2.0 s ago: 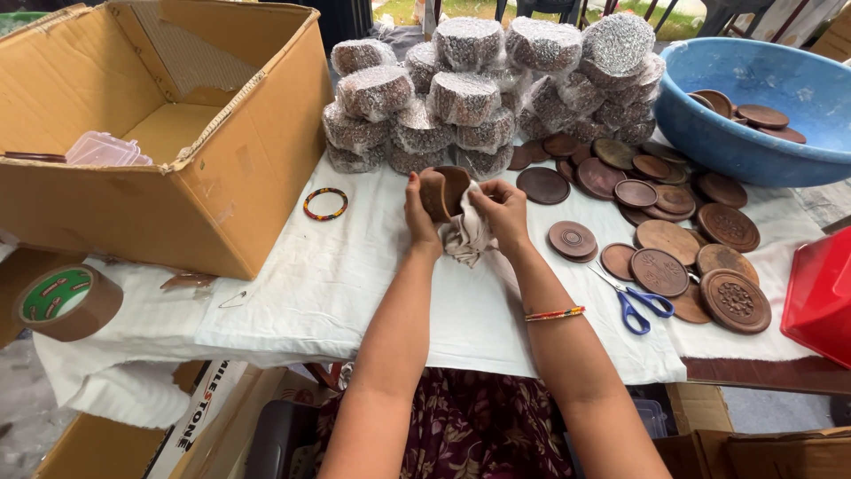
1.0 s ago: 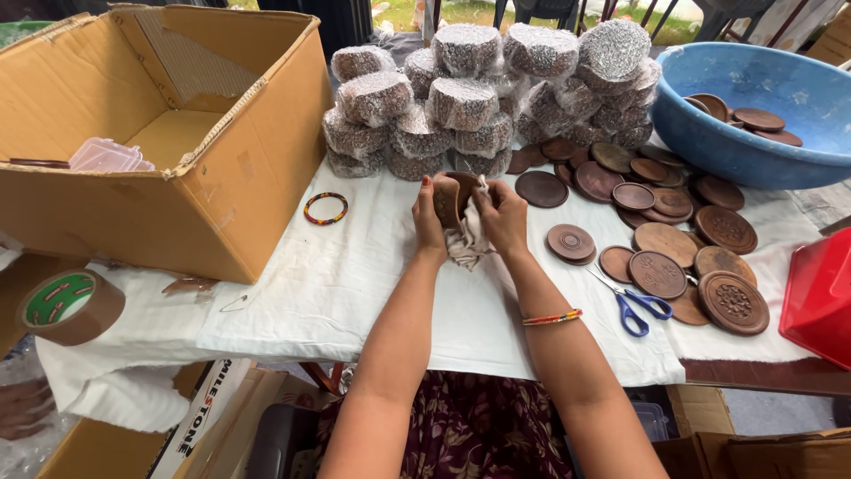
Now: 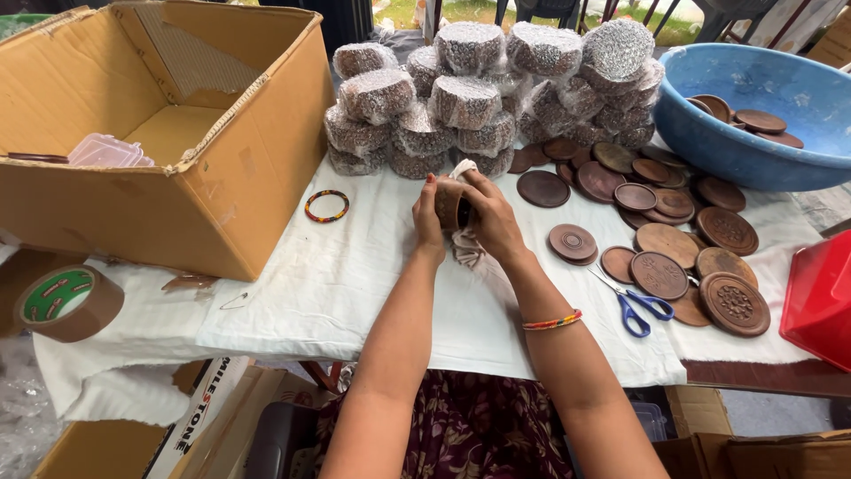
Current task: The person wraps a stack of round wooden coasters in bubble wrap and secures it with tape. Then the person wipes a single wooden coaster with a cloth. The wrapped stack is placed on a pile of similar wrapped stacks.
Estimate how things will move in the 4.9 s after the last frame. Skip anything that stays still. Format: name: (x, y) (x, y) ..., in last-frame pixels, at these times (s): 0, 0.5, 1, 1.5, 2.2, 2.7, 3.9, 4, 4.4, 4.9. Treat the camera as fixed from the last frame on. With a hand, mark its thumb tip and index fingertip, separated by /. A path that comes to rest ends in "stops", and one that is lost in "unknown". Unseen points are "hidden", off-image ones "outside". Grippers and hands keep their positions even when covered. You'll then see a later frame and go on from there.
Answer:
round wooden coaster holder: (452, 204) (456, 203) (470, 212) (466, 211) (463, 203) (467, 212) (439, 191) (445, 192) (452, 193) (459, 204)
off-white wiping cloth: (467, 233) (470, 237) (471, 247) (469, 246) (469, 244) (472, 246) (459, 186) (453, 206) (460, 196) (458, 216)
left hand: (426, 179)/(447, 176) (433, 180)/(454, 176) (461, 188)/(467, 190) (459, 189)/(464, 187) (432, 179)/(455, 172) (452, 184)/(471, 178) (416, 177)/(433, 161) (422, 177)/(442, 166) (432, 178)/(454, 173) (450, 186)/(458, 176)
right hand: (469, 209)/(457, 180) (470, 195)/(472, 185) (486, 202)/(479, 178) (475, 191)/(478, 183) (476, 193)/(484, 181) (484, 192)/(487, 179) (445, 207)/(454, 185) (440, 222)/(444, 196) (451, 233)/(450, 196) (443, 238)/(454, 212)

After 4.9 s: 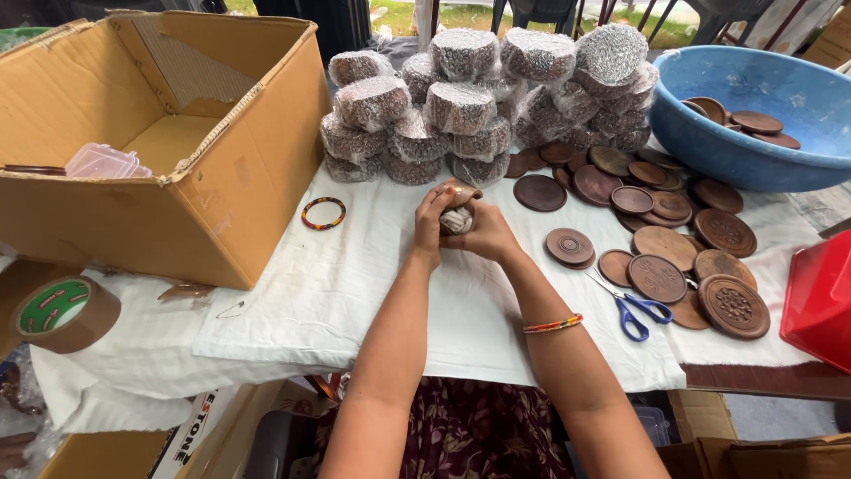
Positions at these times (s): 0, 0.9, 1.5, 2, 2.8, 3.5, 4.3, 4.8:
off-white wiping cloth: (456, 220) (449, 208) (451, 216) (447, 211) (461, 216) (454, 225) (464, 230) (459, 202)
left hand: (448, 190)/(456, 179) (424, 183)/(446, 178) (435, 186)/(449, 179) (434, 183)/(449, 178) (449, 188)/(451, 171) (437, 188)/(447, 176) (458, 205)/(454, 177) (438, 194)/(449, 174)
right hand: (441, 241)/(453, 215) (453, 224)/(435, 211) (457, 218)/(453, 207) (451, 219)/(451, 198) (465, 207)/(456, 192) (465, 232)/(448, 224) (466, 212)/(461, 195) (458, 216)/(456, 194)

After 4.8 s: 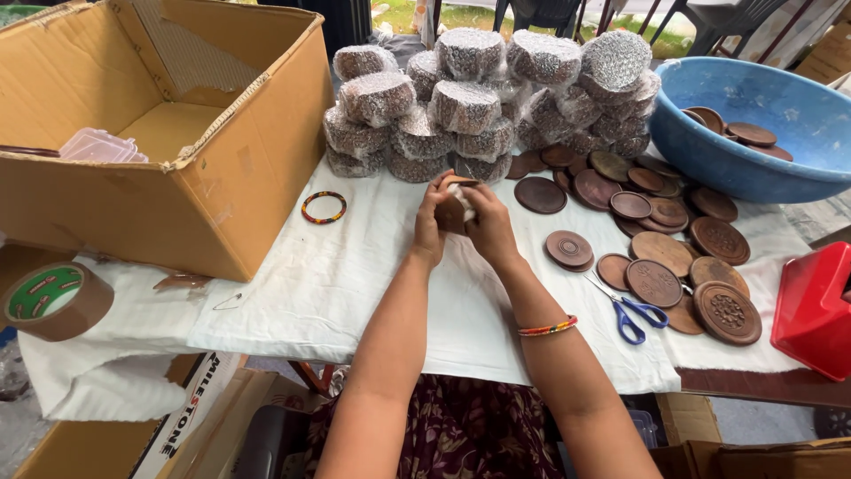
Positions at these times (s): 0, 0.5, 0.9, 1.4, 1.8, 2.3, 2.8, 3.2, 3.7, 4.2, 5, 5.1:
off-white wiping cloth: (461, 201) (456, 213) (462, 176) (468, 197) (453, 207) (457, 186) (464, 200) (456, 211) (463, 220) (470, 200) (465, 205) (453, 212)
left hand: (440, 192)/(452, 173) (434, 184)/(457, 175) (429, 181)/(448, 172) (441, 198)/(450, 169) (436, 183)/(458, 175) (425, 180)/(445, 168) (441, 187)/(451, 167) (428, 182)/(447, 172) (428, 185)/(447, 169) (441, 197)/(448, 173) (450, 196)/(452, 170) (427, 181)/(443, 168)

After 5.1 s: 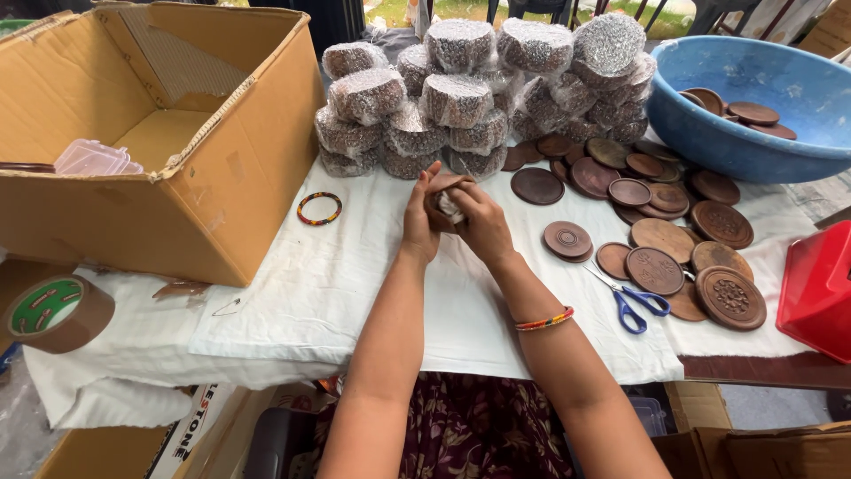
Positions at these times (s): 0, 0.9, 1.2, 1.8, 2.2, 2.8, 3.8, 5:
off-white wiping cloth: (449, 206) (463, 193) (458, 198) (463, 210) (453, 190) (472, 200) (465, 193) (458, 224)
left hand: (423, 176)/(439, 161) (440, 177)/(456, 169) (438, 194)/(444, 169) (429, 196)/(434, 173) (418, 178)/(440, 168) (438, 184)/(447, 166) (426, 177)/(437, 166) (432, 184)/(439, 165)
right hand: (451, 212)/(452, 190) (459, 206)/(453, 191) (452, 213)/(451, 183) (457, 210)/(456, 189) (458, 214)/(441, 193) (463, 205)/(460, 183) (460, 199)/(465, 187) (469, 188)/(459, 198)

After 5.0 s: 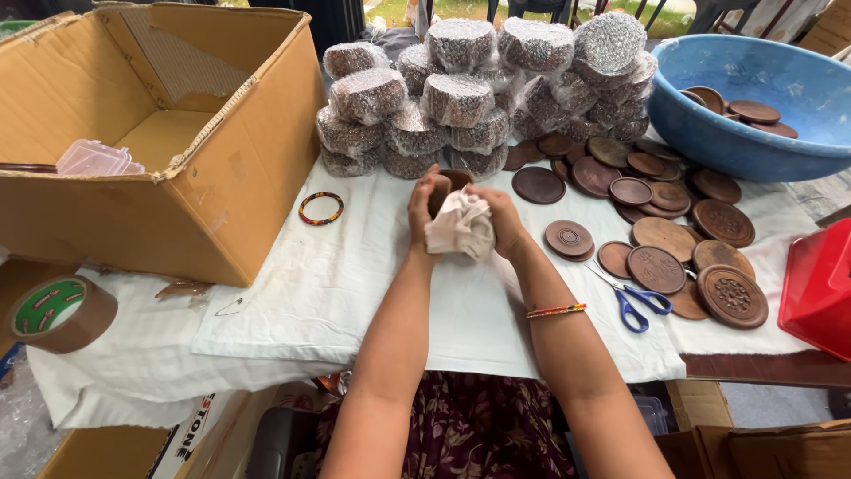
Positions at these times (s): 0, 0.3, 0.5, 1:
left hand: (433, 185)/(440, 166) (433, 182)/(445, 168) (434, 185)/(447, 169) (446, 186)/(458, 171)
right hand: (470, 189)/(460, 199) (462, 192)/(477, 164) (462, 200)/(477, 161) (475, 195)/(479, 173)

